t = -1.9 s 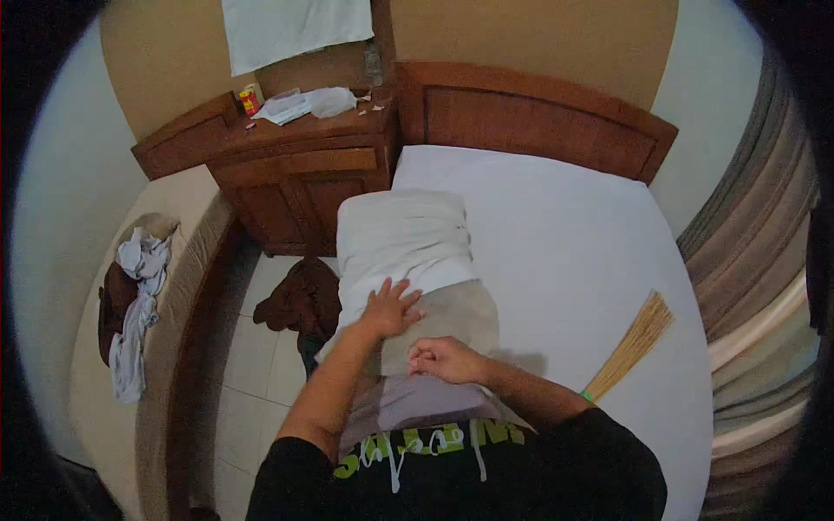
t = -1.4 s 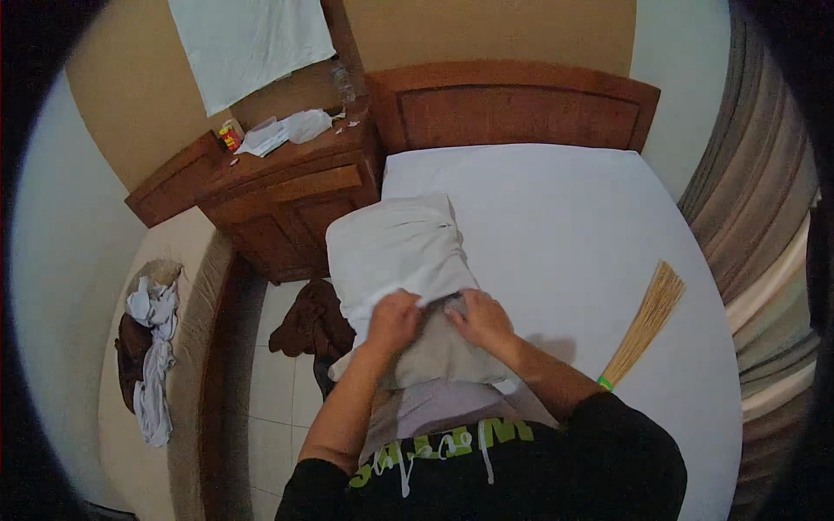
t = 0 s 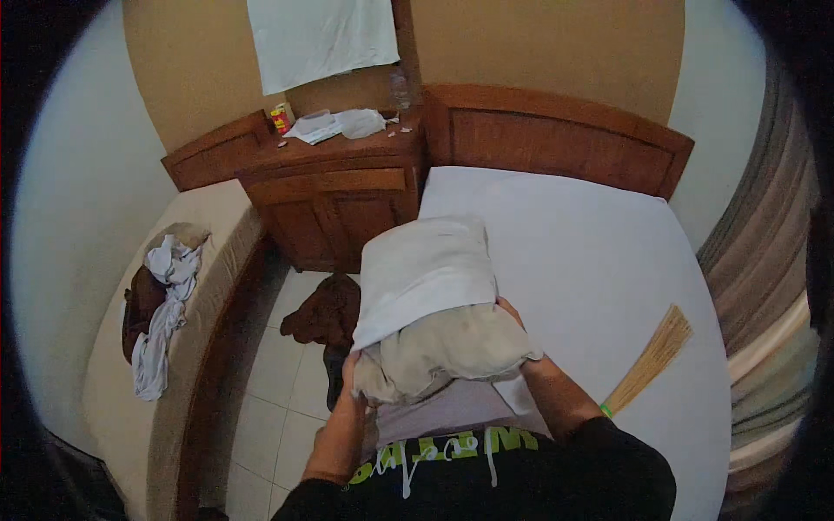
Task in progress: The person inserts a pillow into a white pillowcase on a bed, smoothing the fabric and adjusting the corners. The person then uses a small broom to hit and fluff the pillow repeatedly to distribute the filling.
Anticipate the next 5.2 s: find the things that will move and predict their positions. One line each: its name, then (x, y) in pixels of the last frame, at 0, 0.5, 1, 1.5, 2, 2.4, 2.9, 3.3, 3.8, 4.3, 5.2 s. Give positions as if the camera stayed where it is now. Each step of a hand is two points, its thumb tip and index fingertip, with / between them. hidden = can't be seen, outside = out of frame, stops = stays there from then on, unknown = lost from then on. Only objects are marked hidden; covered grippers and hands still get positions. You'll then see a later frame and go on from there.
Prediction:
beige pillow: (440, 346) (301, 317) (265, 308) (281, 297) (301, 326) (304, 267) (426, 295) (450, 311) (478, 328) (502, 343) hidden
white pillowcase: (425, 274) (354, 376) (315, 375) (330, 349) (327, 374) (308, 319) (427, 244) (459, 313) (458, 321) (484, 301) (467, 317)
left hand: (351, 342)/(365, 329) (219, 356)/(236, 337) (188, 346)/(191, 340) (219, 345)/(218, 335) (226, 341)/(222, 334) (197, 278)/(192, 277) (299, 325)/(300, 305) (393, 342)/(389, 317) (394, 402)/(399, 367) (400, 314)/(399, 302) (392, 318)/(400, 317)
right hand: (500, 296)/(487, 291) (356, 280)/(351, 271) (338, 257)/(339, 234) (372, 252)/(379, 239) (385, 258)/(391, 241) (404, 214)/(403, 217) (598, 252)/(593, 246) (552, 318)/(551, 309) (523, 395)/(524, 361) (586, 287)/(586, 284) (474, 252)/(483, 225)

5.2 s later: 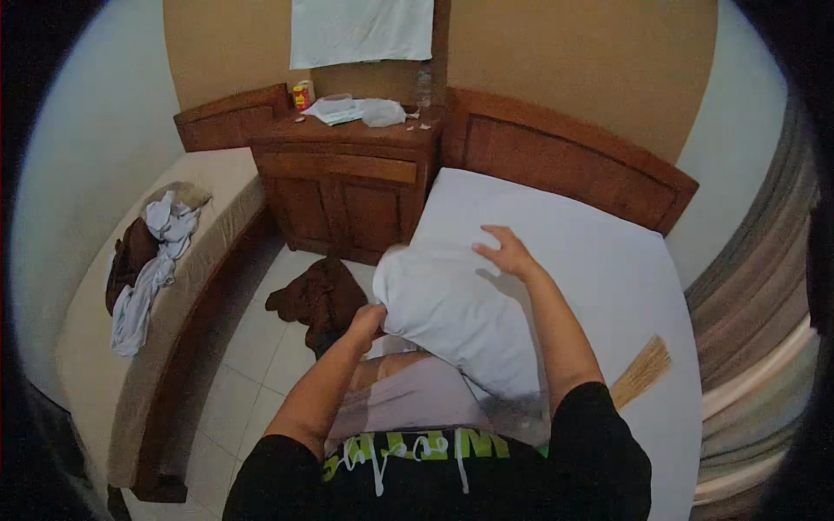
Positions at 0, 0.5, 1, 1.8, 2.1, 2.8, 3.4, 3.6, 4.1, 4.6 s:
white pillowcase: (459, 313) (461, 318) (453, 313) (483, 311) (482, 311) (504, 318) (488, 295) (489, 299) (502, 301) (490, 299)
small straw broom with green handle: (636, 375) (636, 375) (636, 375) (636, 375) (636, 375) (636, 375) (636, 375) (636, 375) (636, 375) (635, 357)
left hand: (386, 304)/(393, 305) (379, 296)/(383, 296) (370, 326)/(371, 311) (401, 311)/(404, 295) (416, 341)/(417, 320) (406, 274)/(411, 275) (431, 317)/(423, 289) (409, 301)/(391, 287) (395, 313)/(388, 311) (378, 327)/(376, 333)
right hand: (475, 250)/(486, 227) (406, 307)/(410, 288) (409, 289)/(416, 271) (402, 379)/(392, 369) (491, 308)/(502, 285) (608, 337)/(607, 328) (555, 306)/(568, 292) (557, 264)/(579, 244) (553, 363)/(575, 349) (570, 386)/(581, 387)

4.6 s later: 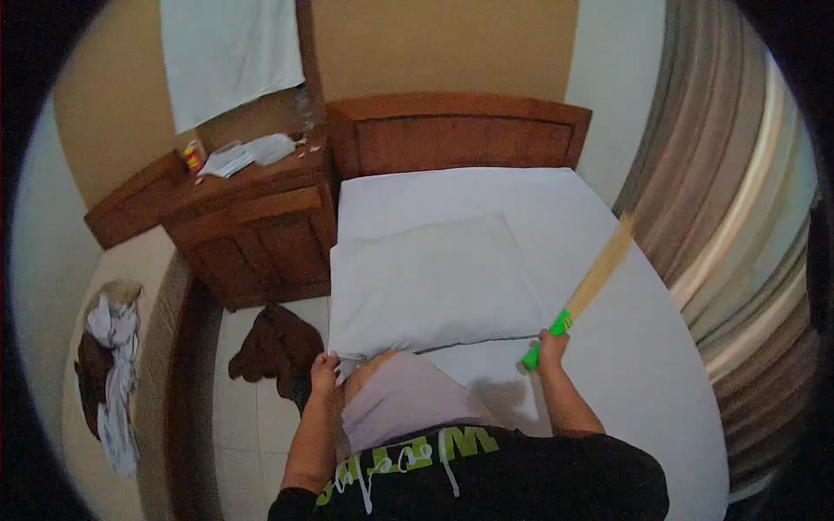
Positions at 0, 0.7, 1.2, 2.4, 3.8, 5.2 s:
small straw broom with green handle: (589, 287) (456, 236) (501, 240) (392, 206) (426, 318) (465, 239)
left hand: (337, 352)/(338, 358) (333, 362)/(334, 368) (337, 370)/(334, 373) (343, 369)/(339, 371) (339, 371)/(334, 372) (322, 362)/(319, 366)
right hand: (540, 337)/(551, 333) (485, 330)/(502, 301) (528, 327)/(538, 313) (454, 307)/(461, 275) (518, 346)/(510, 314) (509, 321)/(503, 289)

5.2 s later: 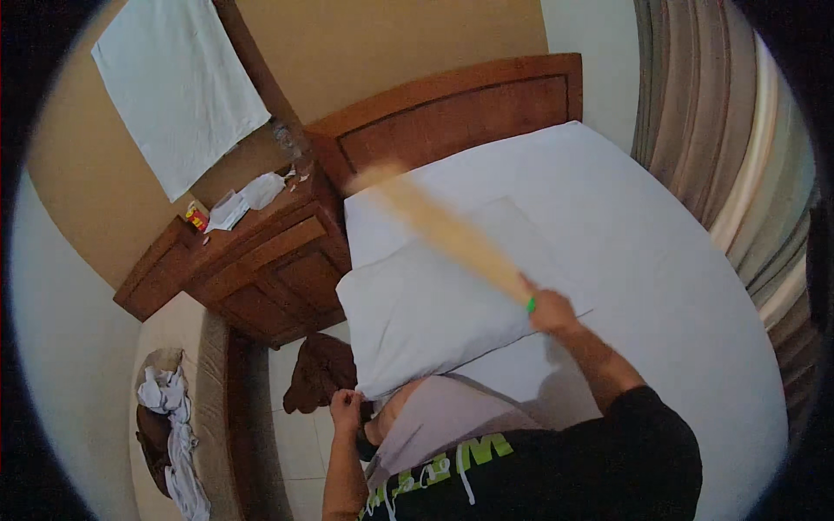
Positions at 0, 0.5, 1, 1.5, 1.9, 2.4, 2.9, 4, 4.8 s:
white pillowcase: (440, 302) (445, 303) (442, 292) (449, 298) (457, 298) (413, 184) (425, 287) (422, 290) (440, 280)
small straw broom with green handle: (463, 245) (490, 226) (469, 227) (488, 180) (481, 178) (617, 70) (518, 200) (434, 238) (539, 228)
left hand: (358, 393)/(356, 397) (358, 381)/(352, 374) (382, 358)/(371, 341) (381, 339)/(370, 329) (384, 314)/(376, 305) (317, 266)/(312, 250) (408, 354)/(387, 337) (390, 343)/(384, 338) (399, 362)/(397, 361)
right hand: (539, 314)/(526, 279) (561, 300)/(551, 264) (544, 276)/(527, 244) (537, 226)/(539, 209) (526, 238)/(540, 234) (562, 166)/(566, 152) (536, 277)/(546, 244) (506, 300)/(496, 258) (571, 287)/(568, 252)

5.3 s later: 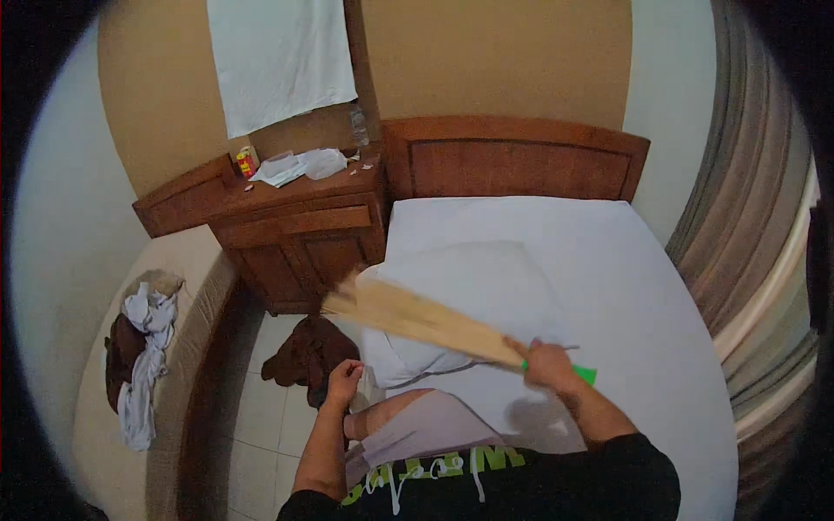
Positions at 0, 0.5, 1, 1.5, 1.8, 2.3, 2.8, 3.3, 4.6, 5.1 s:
small straw broom with green handle: (443, 330) (438, 318) (443, 333) (421, 323) (502, 287) (506, 295) (485, 314) (486, 307) (525, 264) (570, 259)
left hand: (361, 368)/(360, 366) (352, 367)/(352, 365) (358, 368)/(358, 365) (363, 364)/(364, 361) (358, 365)/(360, 363) (363, 364)/(364, 361) (360, 364)/(360, 362) (352, 365)/(353, 364) (415, 381)/(409, 376) (411, 373)/(407, 368)
right hand: (531, 367)/(512, 332) (522, 368)/(509, 332) (535, 377)/(521, 342) (522, 384)/(505, 347) (562, 354)/(557, 316) (565, 360)/(565, 327) (558, 373)/(552, 337) (559, 365)/(551, 332) (566, 352)/(568, 314) (576, 338)/(588, 307)

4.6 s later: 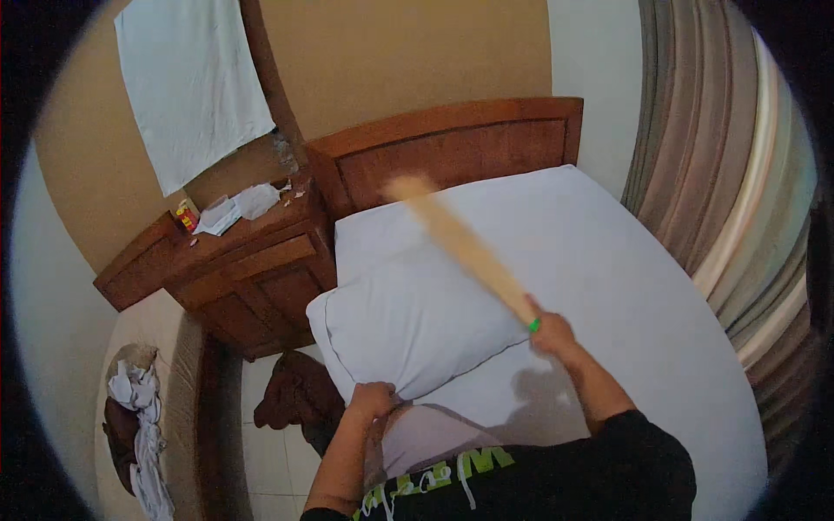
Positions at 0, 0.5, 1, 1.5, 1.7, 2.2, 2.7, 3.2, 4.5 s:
small straw broom with green handle: (476, 258) (522, 240) (463, 267) (447, 264) (416, 310) (443, 304) (449, 297) (430, 297) (492, 267)
left hand: (394, 400)/(388, 396) (387, 394)/(382, 390) (330, 389)/(333, 398) (315, 386)/(324, 398) (315, 386)/(324, 397) (314, 384)/(322, 394) (313, 388)/(322, 399) (322, 391)/(331, 402) (389, 393)/(382, 376)
right hand: (539, 335)/(532, 297) (547, 318)/(552, 283) (523, 334)/(511, 301) (506, 335)/(497, 300) (498, 363)/(476, 333) (510, 373)/(496, 337) (506, 362)/(493, 327) (493, 358)/(477, 325) (552, 342)/(545, 306)

